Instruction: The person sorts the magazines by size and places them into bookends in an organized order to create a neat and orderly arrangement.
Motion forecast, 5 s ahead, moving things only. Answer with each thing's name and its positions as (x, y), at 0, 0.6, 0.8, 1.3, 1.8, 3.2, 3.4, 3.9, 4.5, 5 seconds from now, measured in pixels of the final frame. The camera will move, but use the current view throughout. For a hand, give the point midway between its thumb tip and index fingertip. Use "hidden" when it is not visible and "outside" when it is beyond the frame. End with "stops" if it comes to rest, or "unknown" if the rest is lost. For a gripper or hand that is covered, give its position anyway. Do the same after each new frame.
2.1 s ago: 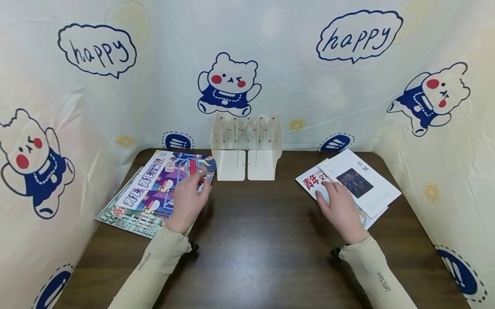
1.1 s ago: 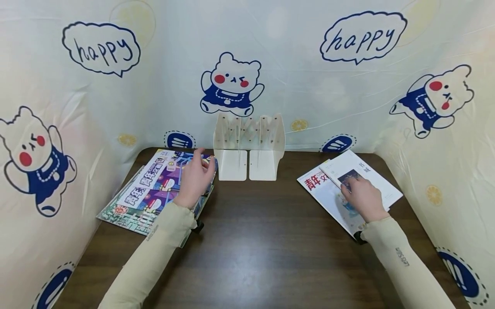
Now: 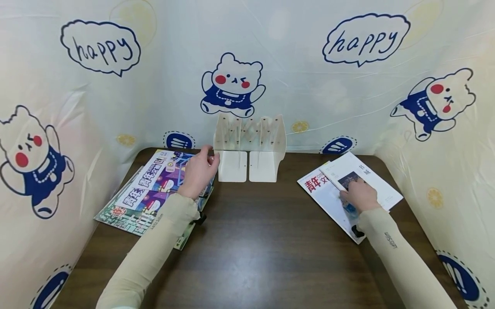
white magazine with dark square picture: (362, 184) (362, 184) (362, 184) (362, 184) (362, 183) (365, 187) (366, 187) (365, 184) (356, 179) (350, 168)

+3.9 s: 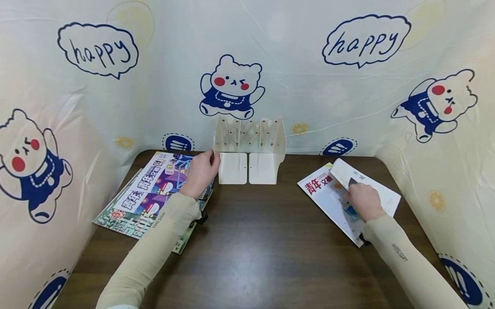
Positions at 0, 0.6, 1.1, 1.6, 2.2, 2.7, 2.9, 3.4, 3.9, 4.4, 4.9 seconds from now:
white magazine with dark square picture: (366, 186) (356, 181) (350, 171) (343, 163) (328, 175) (318, 176) (316, 176) (303, 173) (292, 162) (285, 155) (280, 149)
right hand: (343, 195) (343, 192) (344, 188) (342, 185) (333, 191) (325, 195) (322, 193) (309, 189) (295, 176) (285, 165) (278, 157)

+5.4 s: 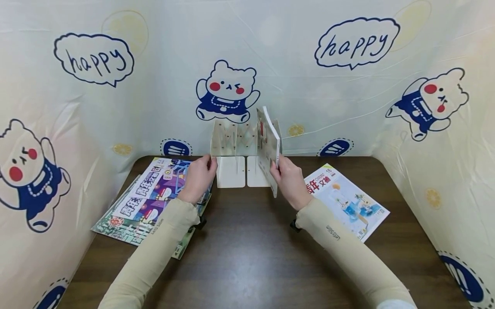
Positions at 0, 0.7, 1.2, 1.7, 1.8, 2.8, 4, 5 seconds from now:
right hand: (265, 159) (261, 163) (260, 164) (256, 162) (255, 162) (254, 166) (283, 176) (314, 199)

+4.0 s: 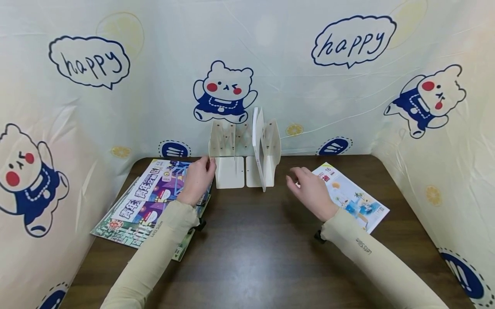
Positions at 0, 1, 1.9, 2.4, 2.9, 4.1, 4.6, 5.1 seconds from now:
magazine with red title and dark back cover: (343, 198) (343, 198) (343, 198) (341, 195) (342, 195) (346, 196) (347, 194) (333, 191)
right hand: (282, 175) (313, 199) (314, 206) (314, 208) (315, 208) (319, 207) (324, 203) (327, 200)

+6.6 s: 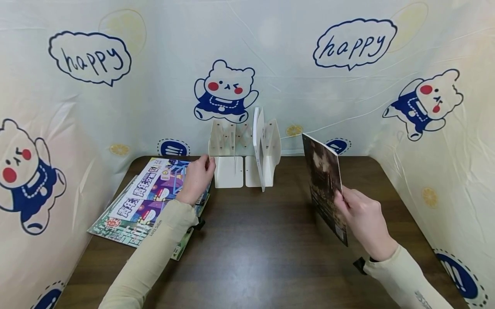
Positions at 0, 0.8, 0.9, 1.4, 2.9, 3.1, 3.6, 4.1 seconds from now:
magazine with red title and dark back cover: (325, 186) (314, 184) (307, 184) (280, 185) (249, 155) (247, 151) (241, 149) (238, 149)
right hand: (331, 196) (329, 208) (326, 211) (299, 213) (249, 163) (245, 162) (237, 163) (234, 164)

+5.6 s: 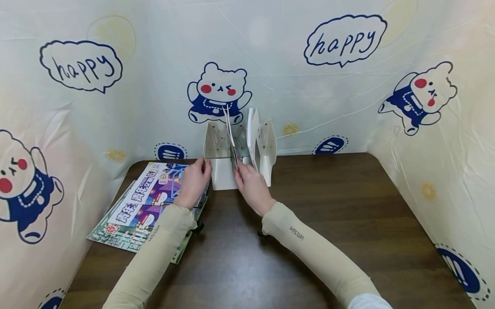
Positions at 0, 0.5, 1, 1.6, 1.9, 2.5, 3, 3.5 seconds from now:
left hand: (202, 165) (202, 165) (202, 165) (202, 166) (200, 167) (203, 176) (207, 188) (208, 195)
right hand: (229, 166) (228, 172) (227, 175) (230, 176) (234, 178) (249, 179) (261, 179) (272, 164)

